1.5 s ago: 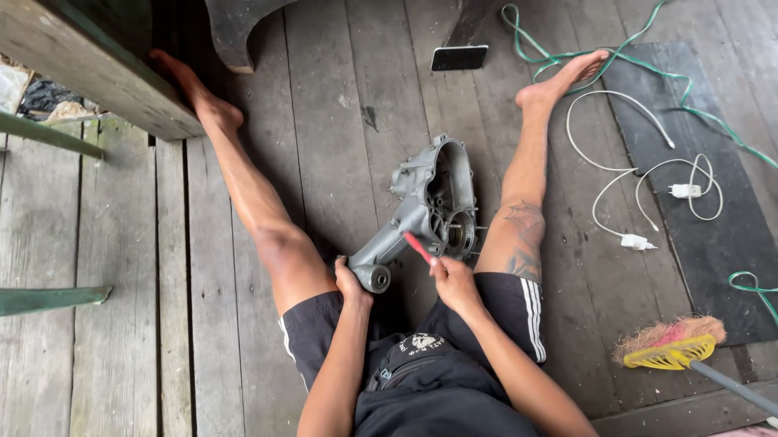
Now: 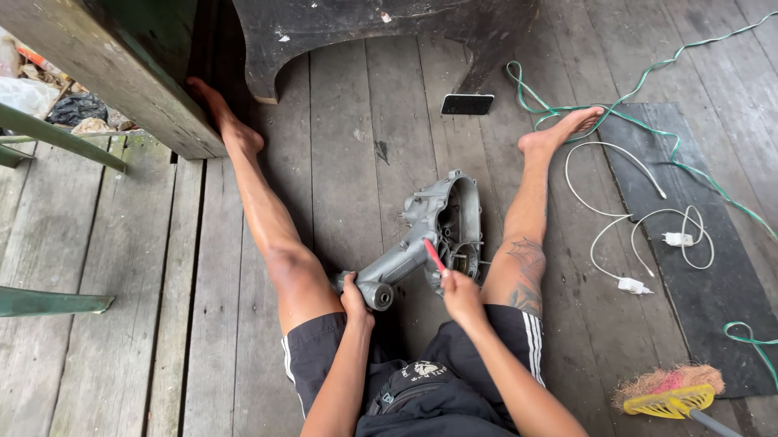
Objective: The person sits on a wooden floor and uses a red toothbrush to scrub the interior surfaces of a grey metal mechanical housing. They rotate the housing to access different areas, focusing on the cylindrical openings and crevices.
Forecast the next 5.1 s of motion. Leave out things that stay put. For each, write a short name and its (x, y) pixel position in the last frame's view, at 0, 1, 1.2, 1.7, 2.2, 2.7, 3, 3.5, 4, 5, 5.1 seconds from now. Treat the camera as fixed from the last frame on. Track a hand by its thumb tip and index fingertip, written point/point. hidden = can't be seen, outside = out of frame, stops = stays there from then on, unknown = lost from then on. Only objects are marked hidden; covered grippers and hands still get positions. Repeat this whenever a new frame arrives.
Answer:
red toothbrush: (436, 259) (404, 286) (432, 258) (427, 269) (409, 288) (404, 292) (426, 270) (401, 293) (410, 294) (410, 311) (408, 307)
left hand: (356, 268)/(358, 281) (354, 267)/(356, 280) (354, 267)/(355, 280) (356, 267)/(358, 279) (353, 273)/(361, 276) (356, 268)/(357, 282) (372, 268)/(350, 282) (386, 294)/(348, 292) (398, 308)/(349, 290) (351, 293)/(367, 296) (345, 289)/(369, 292)
right hand: (443, 275)/(440, 292) (418, 294)/(417, 313) (437, 277)/(434, 295) (434, 282)/(429, 298) (422, 295)/(427, 317) (419, 297)/(419, 318) (435, 281)/(434, 301) (417, 298)/(419, 317) (422, 305)/(422, 328) (424, 312)/(427, 315) (424, 309)/(424, 312)

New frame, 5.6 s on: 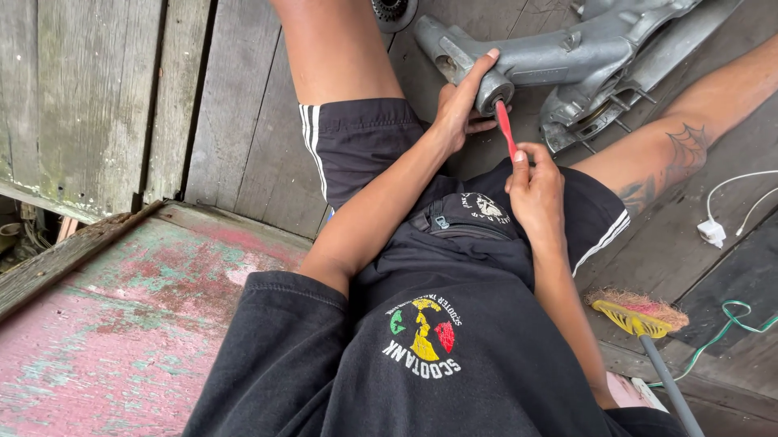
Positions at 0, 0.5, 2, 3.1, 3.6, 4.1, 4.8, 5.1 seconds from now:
red toothbrush: (508, 135) (512, 130) (518, 128) (502, 108) (532, 135) (499, 108) (541, 139) (531, 141)
right hand: (522, 152)/(513, 151) (518, 142)/(513, 135) (525, 136)/(522, 134) (511, 118)/(508, 116) (546, 150)/(545, 147) (503, 110)/(501, 111) (560, 153)/(556, 155) (549, 151)/(542, 159)

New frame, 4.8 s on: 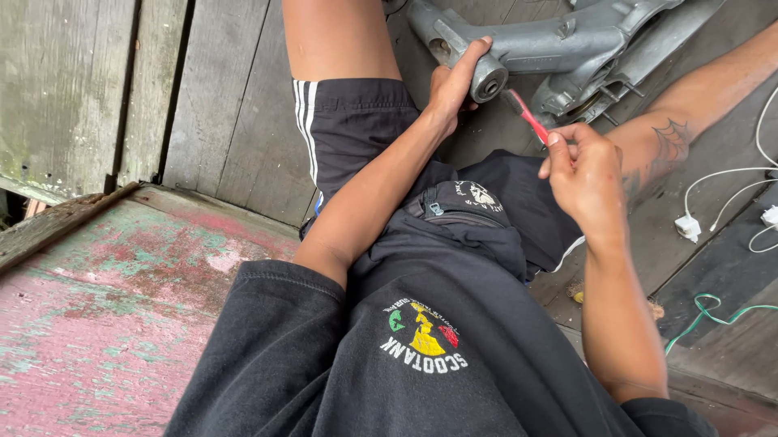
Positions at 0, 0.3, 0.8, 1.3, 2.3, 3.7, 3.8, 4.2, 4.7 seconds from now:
red toothbrush: (534, 124) (524, 126) (505, 103) (501, 96) (534, 130) (587, 134) (544, 135) (521, 120) (498, 94)
right hand: (552, 138)/(548, 141) (541, 136)/(534, 145) (515, 99)/(507, 112) (510, 91)/(508, 108) (554, 142)/(554, 155) (599, 154)/(597, 155) (562, 148)/(556, 154) (536, 125)/(532, 136) (500, 94)/(510, 101)

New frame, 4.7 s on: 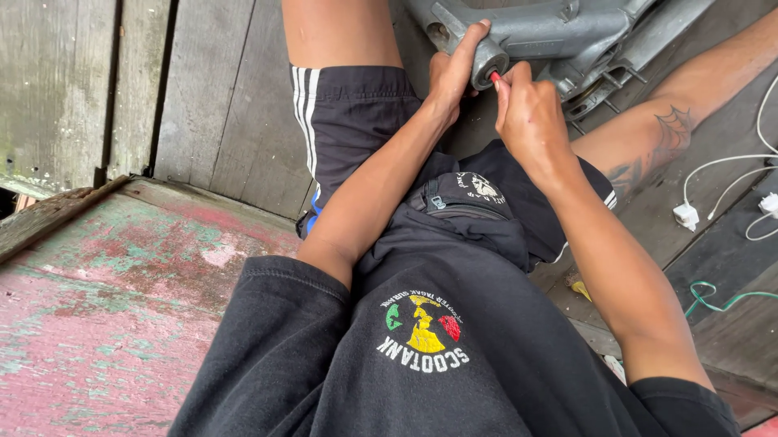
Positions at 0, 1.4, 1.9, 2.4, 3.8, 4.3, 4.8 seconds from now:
red toothbrush: (496, 79) (511, 95) (495, 79) (627, 117) (506, 76) (508, 59) (515, 63)
left hand: (487, 22)/(484, 57) (482, 24)/(479, 57) (481, 23)/(478, 55) (482, 23)/(480, 58) (490, 16)/(485, 46) (480, 14)/(464, 44) (480, 13)/(462, 41)
right hand: (498, 80)/(508, 86) (512, 100)/(516, 101) (496, 85)/(499, 87) (633, 131)/(635, 122) (512, 101)/(502, 112) (509, 83)/(496, 100) (516, 87)/(499, 107)

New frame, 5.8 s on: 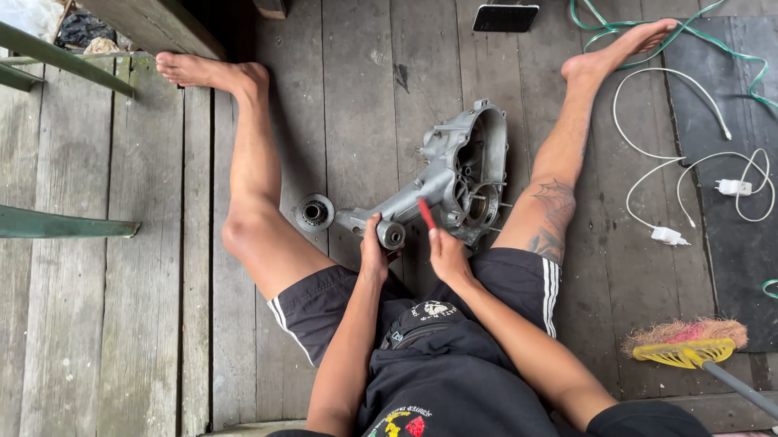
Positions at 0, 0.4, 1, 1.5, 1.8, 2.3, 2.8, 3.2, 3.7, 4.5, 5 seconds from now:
red toothbrush: (428, 217) (419, 226) (418, 225) (429, 214) (439, 207) (424, 220) (455, 196) (444, 199) (458, 192) (453, 194) (440, 202)
right hand: (433, 232)/(434, 247) (428, 234)/(430, 252) (427, 235)/(430, 254) (434, 227)/(432, 248) (441, 224)/(438, 244) (430, 233)/(430, 250) (459, 219)/(457, 194) (454, 219)/(443, 198) (465, 215)/(455, 194) (459, 218)/(447, 192) (452, 222)/(440, 200)

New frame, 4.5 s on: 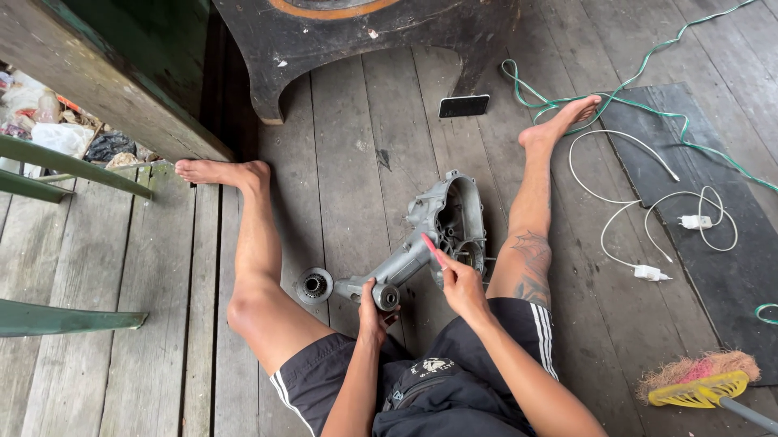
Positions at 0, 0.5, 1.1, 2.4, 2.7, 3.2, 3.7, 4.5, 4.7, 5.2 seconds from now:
red toothbrush: (434, 251) (424, 260) (421, 261) (409, 283) (416, 264) (403, 280) (410, 276) (422, 266) (417, 272) (420, 259)
right hand: (442, 272)/(429, 250) (438, 278)/(425, 259) (432, 280)/(420, 261) (425, 290)/(408, 273) (429, 285)/(415, 265) (420, 293)/(401, 274) (425, 289)/(410, 272) (431, 283)/(417, 263) (427, 286)/(411, 267) (430, 278)/(416, 261)

